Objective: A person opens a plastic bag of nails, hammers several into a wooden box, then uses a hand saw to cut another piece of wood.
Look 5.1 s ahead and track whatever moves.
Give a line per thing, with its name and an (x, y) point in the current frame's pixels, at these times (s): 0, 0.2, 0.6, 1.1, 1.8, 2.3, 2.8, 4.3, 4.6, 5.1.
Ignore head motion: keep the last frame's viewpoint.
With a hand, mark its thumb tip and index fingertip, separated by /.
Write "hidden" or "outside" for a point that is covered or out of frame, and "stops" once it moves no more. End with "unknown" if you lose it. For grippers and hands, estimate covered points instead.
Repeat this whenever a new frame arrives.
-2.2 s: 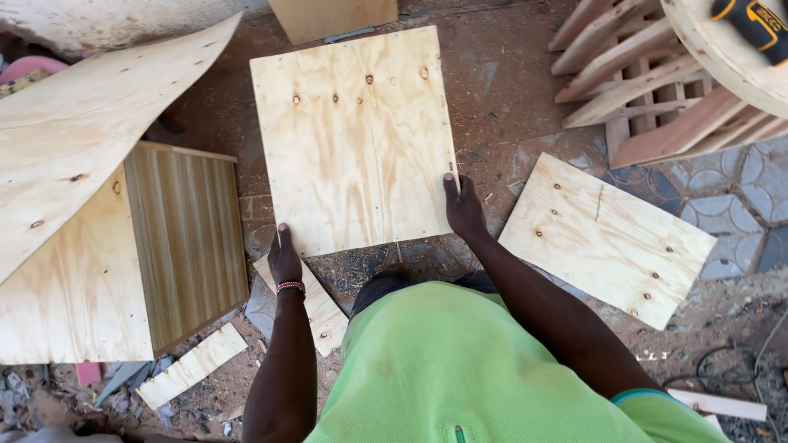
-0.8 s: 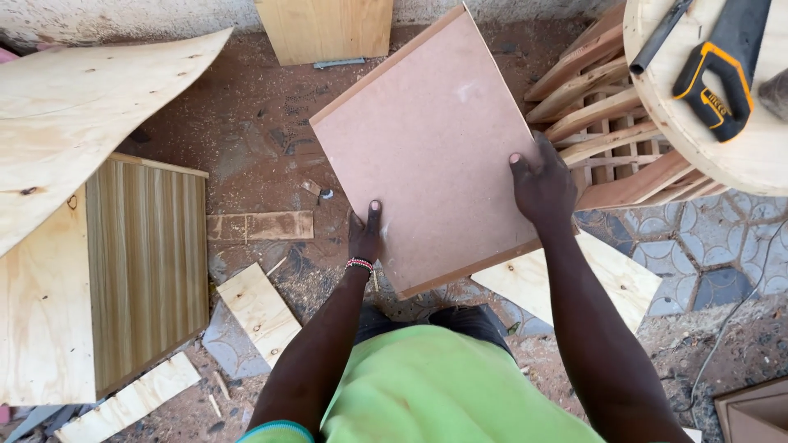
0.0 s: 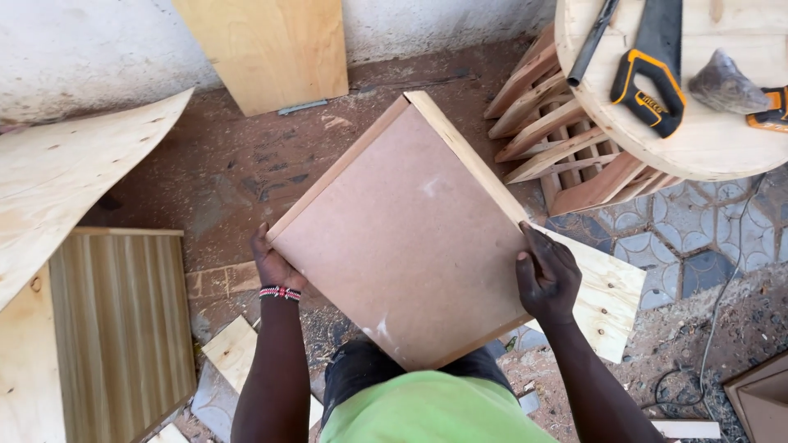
wooden box: (404, 231) (426, 232) (442, 238) (433, 270) (457, 273) (396, 277) (333, 278) (346, 265) (356, 266) (383, 240)
left hand: (264, 222)/(286, 216) (283, 239)/(301, 226) (392, 360)/(430, 355) (433, 375)/(430, 379) (347, 311)/(368, 332) (284, 335)/(306, 346) (230, 340)/(250, 356) (417, 183)/(419, 175) (429, 188)/(421, 174) (427, 189)/(418, 174)
right hand: (524, 251)/(524, 228) (559, 249)/(559, 228) (596, 174)/(579, 192) (516, 177)/(514, 156) (623, 213)/(562, 196) (537, 166)/(493, 166) (431, 165)/(411, 176) (420, 170)/(430, 167) (438, 181)/(440, 166) (628, 36)/(627, 46)

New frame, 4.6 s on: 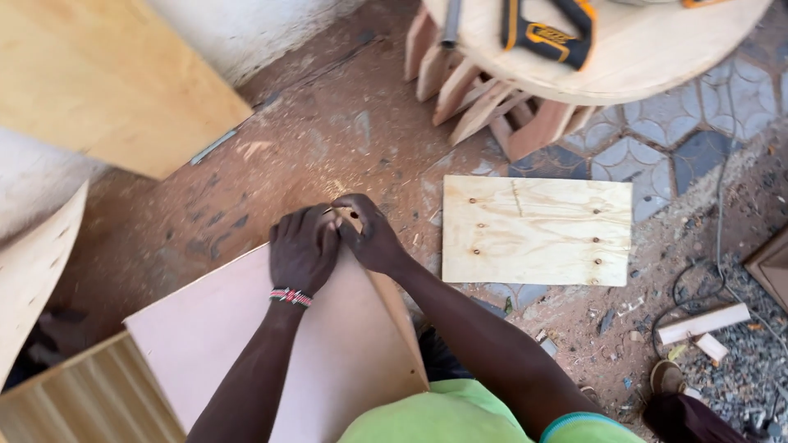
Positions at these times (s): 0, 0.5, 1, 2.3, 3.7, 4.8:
wooden box: (277, 351) (281, 321) (288, 310) (287, 349) (296, 346) (289, 350)
steel claw hammer: (452, 20) (452, 20) (452, 20) hidden (341, 149) (351, 142)
left hand: (334, 227)/(323, 213) (333, 228)/(320, 213) (331, 225)/(317, 214) (291, 222)/(291, 215) (315, 216)/(316, 221) (279, 213)/(274, 198)
right hand: (338, 220)/(333, 203) outside outside (425, 72)/(424, 91) (318, 168)/(337, 165) (356, 150)/(325, 152)

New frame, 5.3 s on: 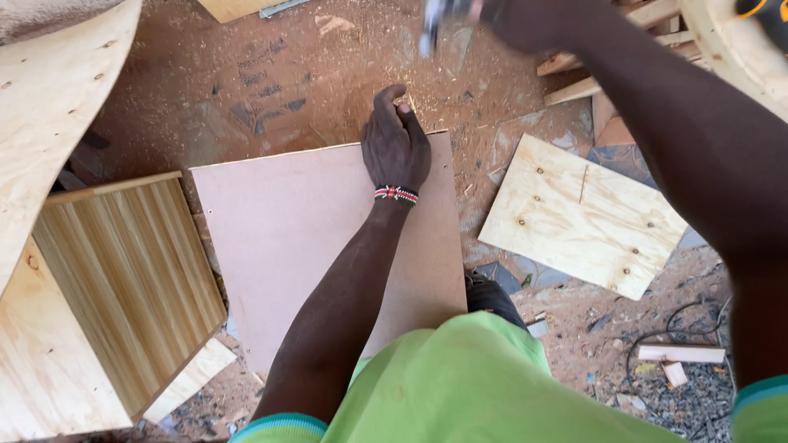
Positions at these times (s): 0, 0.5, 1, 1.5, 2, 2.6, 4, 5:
wooden box: (330, 250) (331, 253) (332, 250) (330, 248) (330, 253) (363, 228) stops
steel claw hammer: (468, 10) (501, 59) (474, 90) (485, 89) (533, 286) (539, 302) (575, 263) (575, 263)
clear plastic bag of nails: outside outside outside outside outside outside (723, 190) (720, 178)
left hand: (401, 105)/(402, 91) (402, 111)/(405, 94) (404, 110)/(407, 95) (404, 108)/(407, 94) (441, 118)/(445, 131) outside (761, 151)/outside (704, 159)/(747, 145)
right hand: (508, 29)/(514, 38) (499, 49)/(487, 66) (468, 92)/(475, 106) (478, 90)/(499, 112) (522, 274)/(525, 267) (535, 314)/(532, 309) outside outside/(781, 188)

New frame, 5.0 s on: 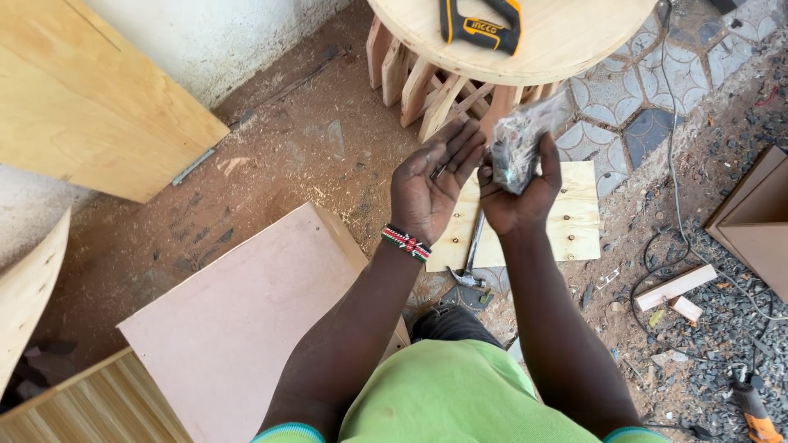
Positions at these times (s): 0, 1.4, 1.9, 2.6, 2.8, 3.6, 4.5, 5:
steel claw hammer: (472, 252) (472, 252) (472, 252) (472, 252) (472, 252) (473, 234) (489, 254) (357, 154)
clear plastic bag of nails: (523, 141) outside outside outside outside hidden hidden hidden
small bunch of loose nails: (440, 169) hidden hidden hidden (502, 5) hidden hidden hidden
single thin nail: hidden hidden (479, 191) (513, 218) (517, 210) hidden hidden hidden
left hand: (439, 142)/(460, 121) (424, 196)/(433, 176) (451, 121)/(458, 99) outside (536, 95)/(528, 80) (395, 278)/(395, 271) (231, 236)/(211, 257) (233, 237)/(239, 238)
right hand: (547, 134)/(514, 134) (422, 209)/(426, 207) (486, 197)/(483, 202) (522, 224)/(518, 231) (531, 211)/(522, 221) (444, 261)/(446, 251) (481, 260)/(471, 255) (345, 168)/(351, 154)

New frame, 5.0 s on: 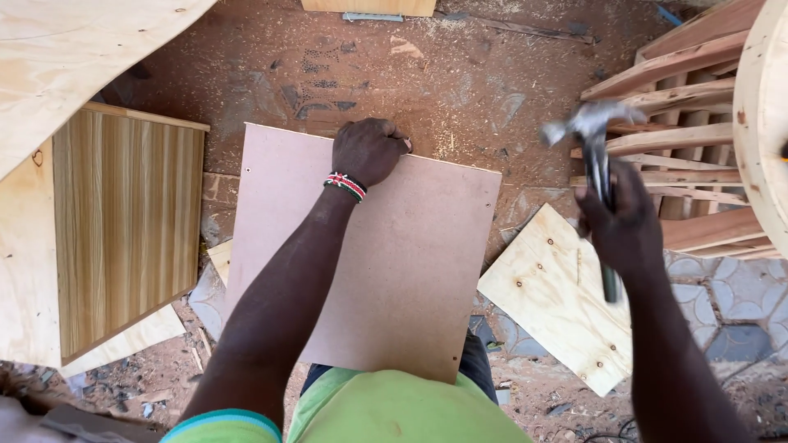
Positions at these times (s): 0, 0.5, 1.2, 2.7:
steel claw hammer: (600, 185) (419, 69) (443, 47) (422, 90)
left hand: (403, 143)/(403, 145) (405, 146)/(410, 149) (405, 145)/(407, 149) (380, 110)/(386, 95)
right hand: (581, 188)/(591, 177) (479, 102)/(466, 57) (493, 87)/(493, 42) (492, 120)/(467, 86)

